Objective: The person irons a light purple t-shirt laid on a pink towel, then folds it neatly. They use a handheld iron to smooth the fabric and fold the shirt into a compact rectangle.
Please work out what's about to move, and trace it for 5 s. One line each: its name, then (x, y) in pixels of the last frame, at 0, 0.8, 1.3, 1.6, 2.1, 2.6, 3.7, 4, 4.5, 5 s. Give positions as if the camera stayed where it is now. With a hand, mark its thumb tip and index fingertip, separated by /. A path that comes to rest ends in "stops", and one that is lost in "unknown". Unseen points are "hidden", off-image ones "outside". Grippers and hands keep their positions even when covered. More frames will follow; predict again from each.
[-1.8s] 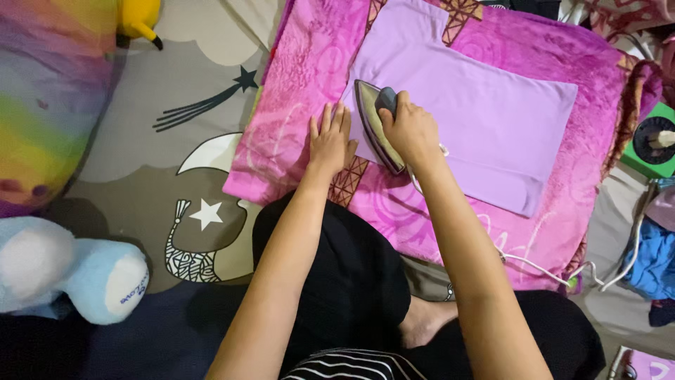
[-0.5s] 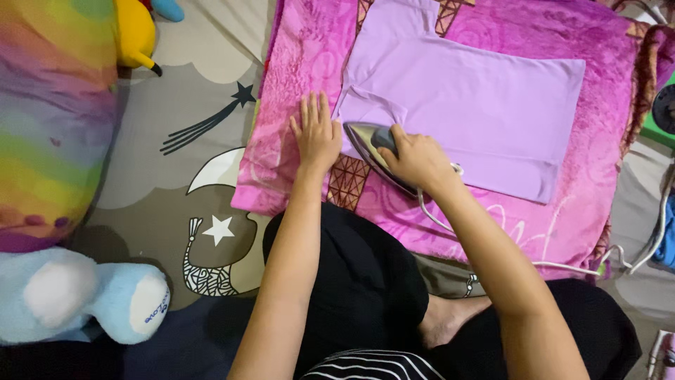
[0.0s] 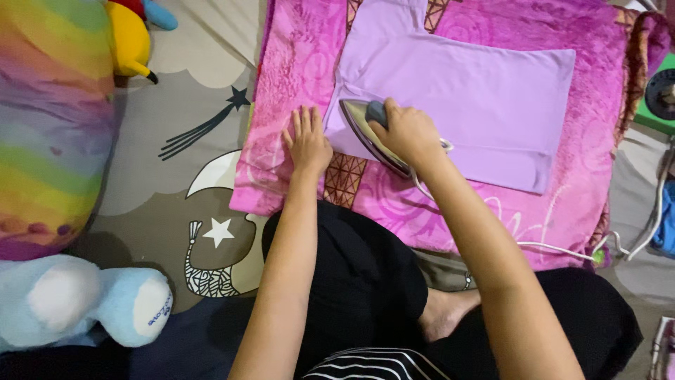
gray electric iron: (382, 135) (396, 166) (471, 181) (437, 169) (524, 179) (476, 167) (560, 194) (626, 166) stops
left hand: (324, 139)/(313, 108) (342, 134)/(337, 106) (370, 153)/(369, 121) (366, 155)/(370, 123) (406, 154)/(406, 121) (403, 151)/(406, 118) (441, 171)/(444, 139) (456, 174)/(462, 142) (458, 173)/(461, 141) (436, 150)/(447, 123)
right hand: (371, 123)/(390, 112) (376, 169)/(396, 155) (458, 184)/(480, 175) (422, 169)/(440, 159) (513, 181)/(531, 171) (461, 170)/(481, 160) (574, 194)/(567, 191) (614, 181)/(638, 164) (573, 174)/(596, 158) (558, 150)/(577, 133)

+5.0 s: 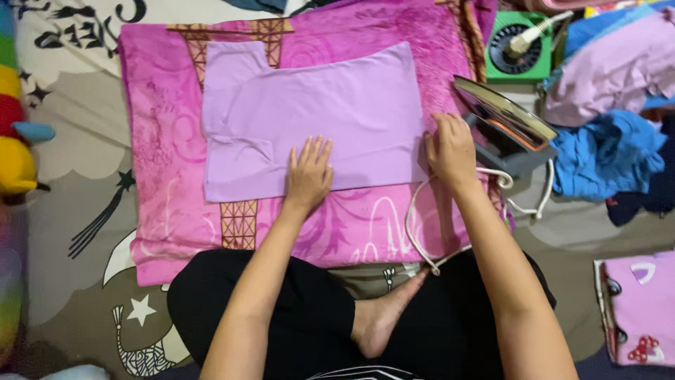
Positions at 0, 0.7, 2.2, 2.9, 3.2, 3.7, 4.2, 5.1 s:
light purple t-shirt: (313, 125) (311, 120) (314, 138) (305, 148) (311, 152) stops
left hand: (329, 167)/(329, 140) (254, 90)/(249, 63) (239, 145)/(241, 134) (211, 139)/(207, 138) (218, 127)/(208, 116) (221, 126)/(216, 114) (252, 142)/(224, 117) (327, 155)/(316, 125)
right hand: (429, 134)/(435, 115) (380, 71)/(374, 49) (391, 113)/(382, 106) (342, 148)/(336, 125) (256, 184)/(240, 160) (245, 190)/(223, 170) (304, 144)/(302, 115) (398, 149)/(411, 119)

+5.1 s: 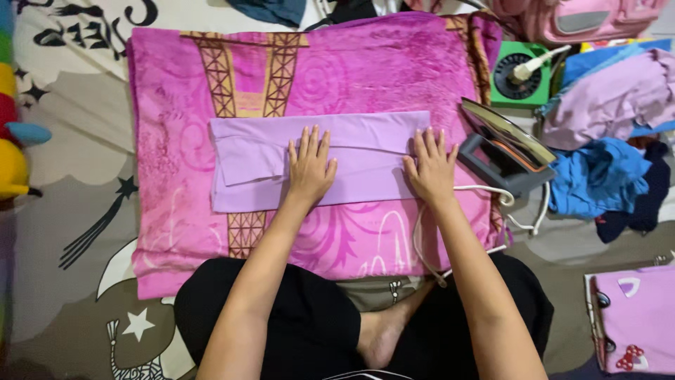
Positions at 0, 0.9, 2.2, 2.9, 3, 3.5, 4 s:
gray electric iron: (505, 149) (521, 144) (271, 168) (249, 165) (246, 165) (252, 175) (251, 188)
left hand: (335, 161)/(326, 131) (334, 184)/(325, 155) (242, 172)/(228, 155) (233, 176)/(222, 157) (232, 176)/(220, 155) (205, 158)/(177, 138) (209, 158)/(180, 138)
right hand: (404, 158)/(418, 131) (485, 168)/(497, 151) (275, 169)/(290, 154) (245, 158)/(266, 144) (243, 160)/(265, 146) (250, 170)/(271, 155) (242, 187)/(263, 170)

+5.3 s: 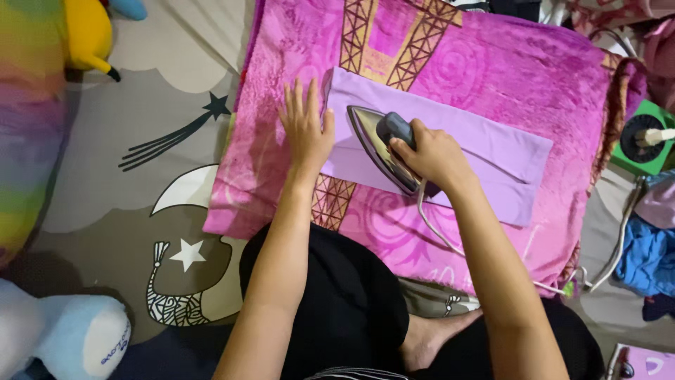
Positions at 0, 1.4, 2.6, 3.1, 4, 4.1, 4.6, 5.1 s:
gray electric iron: (389, 148) (399, 119) (425, 123) (435, 136) (428, 129) (425, 126) (499, 152) (506, 168)
left hand: (330, 112)/(313, 78) (348, 148)/(340, 113) (345, 147)/(339, 111) (370, 147)/(356, 105) (367, 150)/(357, 109) (364, 150)/(359, 114) (401, 158)/(399, 127) (427, 167)/(425, 133)
right hand: (392, 142)/(414, 136) (390, 113)/(419, 107) (418, 116)/(445, 113) (431, 136)/(453, 127) (421, 128)/(445, 123) (418, 124)/(442, 121) (497, 147)/(519, 146) (505, 171)/(521, 159)

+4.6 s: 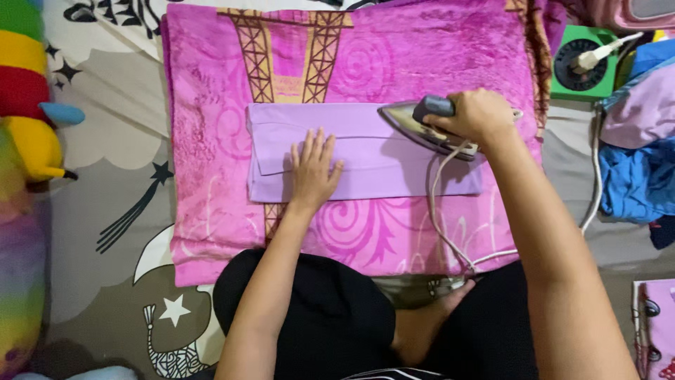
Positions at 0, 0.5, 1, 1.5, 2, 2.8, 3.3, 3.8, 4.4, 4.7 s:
gray electric iron: (432, 127) (449, 140) (437, 138) (405, 125) (413, 120) (383, 127) (467, 127) (512, 162) (552, 166) (589, 171)
left hand: (342, 163)/(331, 136) (370, 163)/(357, 132) (366, 164)/(351, 134) (364, 164)/(342, 131) (364, 164)/(350, 135) (366, 163)/(345, 129) (369, 162)/(357, 134) (389, 171)/(378, 141) (414, 197)/(410, 166) (414, 198)/(410, 167)
right hand: (426, 124)/(453, 115) (442, 144)/(460, 127) (423, 143)/(443, 128) (386, 126)/(411, 116) (401, 117)/(428, 110) (373, 129)/(398, 114) (458, 117)/(488, 114) (505, 143)/(530, 148) (543, 169)/(553, 162) (531, 175)/(550, 163)

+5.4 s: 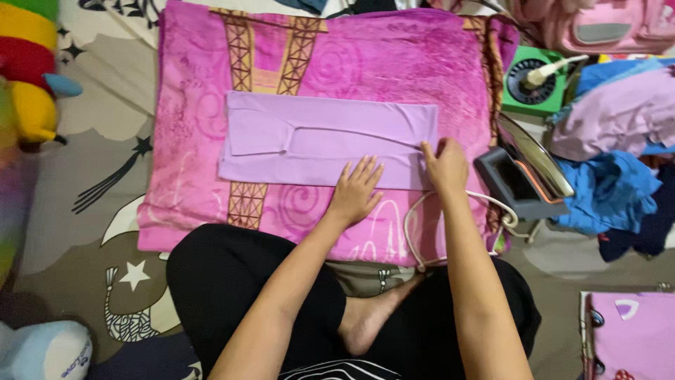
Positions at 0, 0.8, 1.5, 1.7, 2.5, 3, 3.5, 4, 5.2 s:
light purple t-shirt: (329, 141) (294, 135) (290, 135) (292, 137) (274, 138) (283, 139) (313, 142) (391, 174) (361, 142)
left hand: (381, 194)/(381, 164) (292, 155)/(284, 128) (263, 132)/(267, 127) (255, 123)/(256, 119) (281, 146)/(278, 125) (329, 193)/(332, 175) (327, 182)/(331, 171) (349, 151)/(349, 132) (327, 183)/(325, 179)
right hand: (424, 143)/(441, 145) (377, 119)/(384, 102) (266, 122)/(271, 107) (263, 130)/(269, 113) (331, 116)/(341, 101) (339, 111)/(349, 97) (378, 109)/(371, 106) (454, 144)/(456, 126) (401, 188)/(396, 181)

